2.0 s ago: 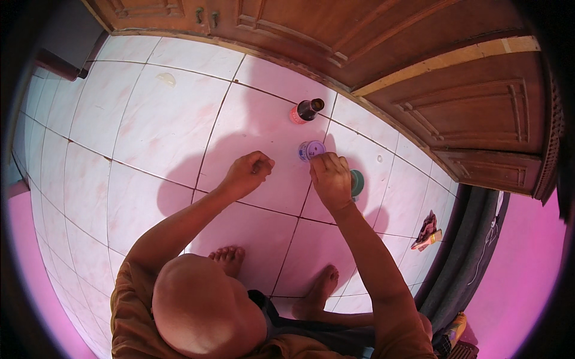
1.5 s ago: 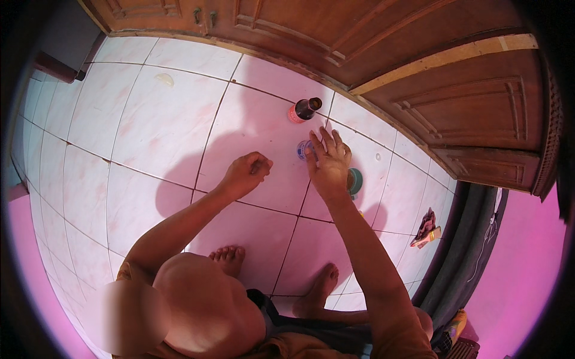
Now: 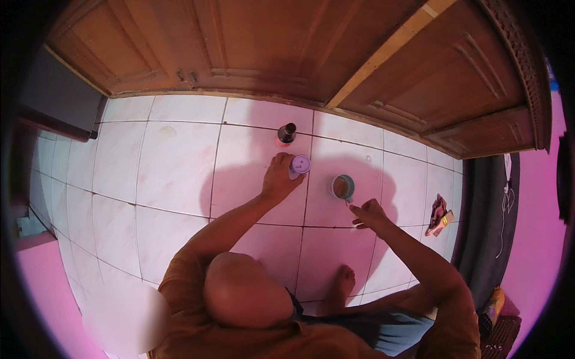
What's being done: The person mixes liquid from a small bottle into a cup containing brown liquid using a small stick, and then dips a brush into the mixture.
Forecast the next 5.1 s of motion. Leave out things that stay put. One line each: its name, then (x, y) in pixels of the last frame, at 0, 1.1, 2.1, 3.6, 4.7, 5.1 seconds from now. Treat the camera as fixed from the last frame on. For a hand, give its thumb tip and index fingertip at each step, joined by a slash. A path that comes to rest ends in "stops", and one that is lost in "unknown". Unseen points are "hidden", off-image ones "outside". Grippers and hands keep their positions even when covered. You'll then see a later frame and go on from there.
small brown glass bottle: (286, 135) (286, 135) (286, 135) (278, 132) (319, 171) (320, 175)
small can with purple lid: (299, 165) (274, 166) stops
thin stirring stick: (349, 204) (339, 186) (341, 182) (347, 182) stops
left hand: (302, 177)/(291, 155) (217, 170)/(218, 152) (309, 164)/(298, 163) (288, 144)/(281, 124) (307, 179)/(320, 161) (303, 182)/(317, 163)
right hand: (348, 208)/(361, 208) (346, 187)/(344, 185) (349, 183)/(347, 181) (352, 185)/(351, 181) stops

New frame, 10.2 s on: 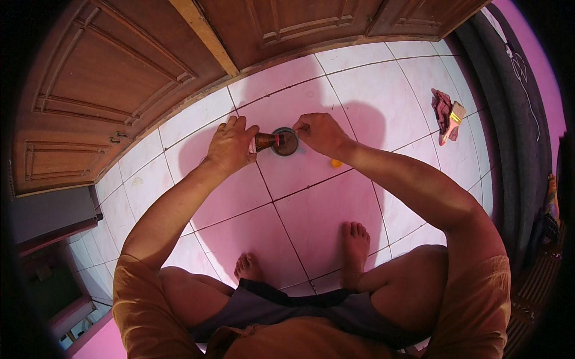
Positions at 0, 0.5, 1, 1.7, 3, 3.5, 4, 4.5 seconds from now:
small brown glass bottle: (263, 141) (263, 141) (257, 133) (239, 122) (237, 127) stops
thin stirring stick: (294, 132) (294, 131) (296, 134) (296, 133) (298, 134) (290, 146) (294, 133) (294, 141)
left hand: (252, 158)/(255, 131) (251, 155)/(256, 130) (253, 151)/(255, 126) (244, 138)/(240, 111) (242, 143)/(235, 115) (240, 143)/(234, 114) (240, 143)/(233, 116) (241, 143)/(236, 119)

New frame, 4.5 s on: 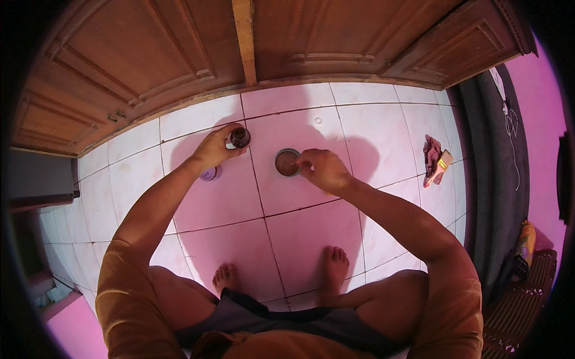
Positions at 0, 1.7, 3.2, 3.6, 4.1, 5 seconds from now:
small brown glass bottle: (238, 138) (263, 160) (266, 160) (260, 158) (241, 140) (236, 143)
thin stirring stick: (296, 163) (301, 155) (302, 154) (296, 162) (295, 153) (300, 152)
left hand: (242, 153)/(242, 129) (249, 172)/(256, 149) (253, 173)/(261, 150) (255, 169)/(262, 147) (245, 156)/(246, 133) (244, 158)/(242, 129)
right hand: (300, 164)/(297, 160) (304, 156)/(301, 155) (304, 154)/(302, 152) (300, 160)/(299, 160) (301, 157)/(297, 156) (309, 152)/(307, 143)

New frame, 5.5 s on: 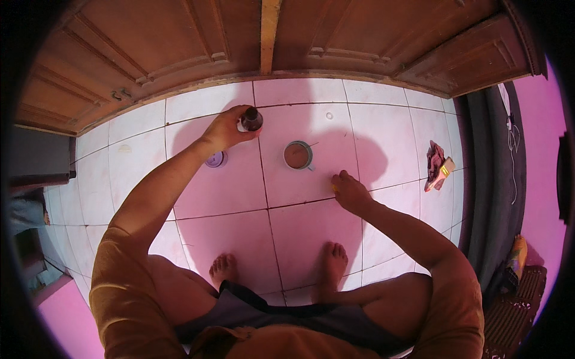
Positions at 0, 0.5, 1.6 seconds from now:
small brown glass bottle: (250, 120) (269, 111) (285, 123)
yellow bottle cap: (335, 187) (309, 95) (300, 107)
left hand: (256, 134)/(252, 112) (276, 131)/(273, 100) (290, 150)/(291, 114)
right hand: (333, 193)/(333, 178) (315, 103)/(320, 89) (285, 116)/(326, 101)

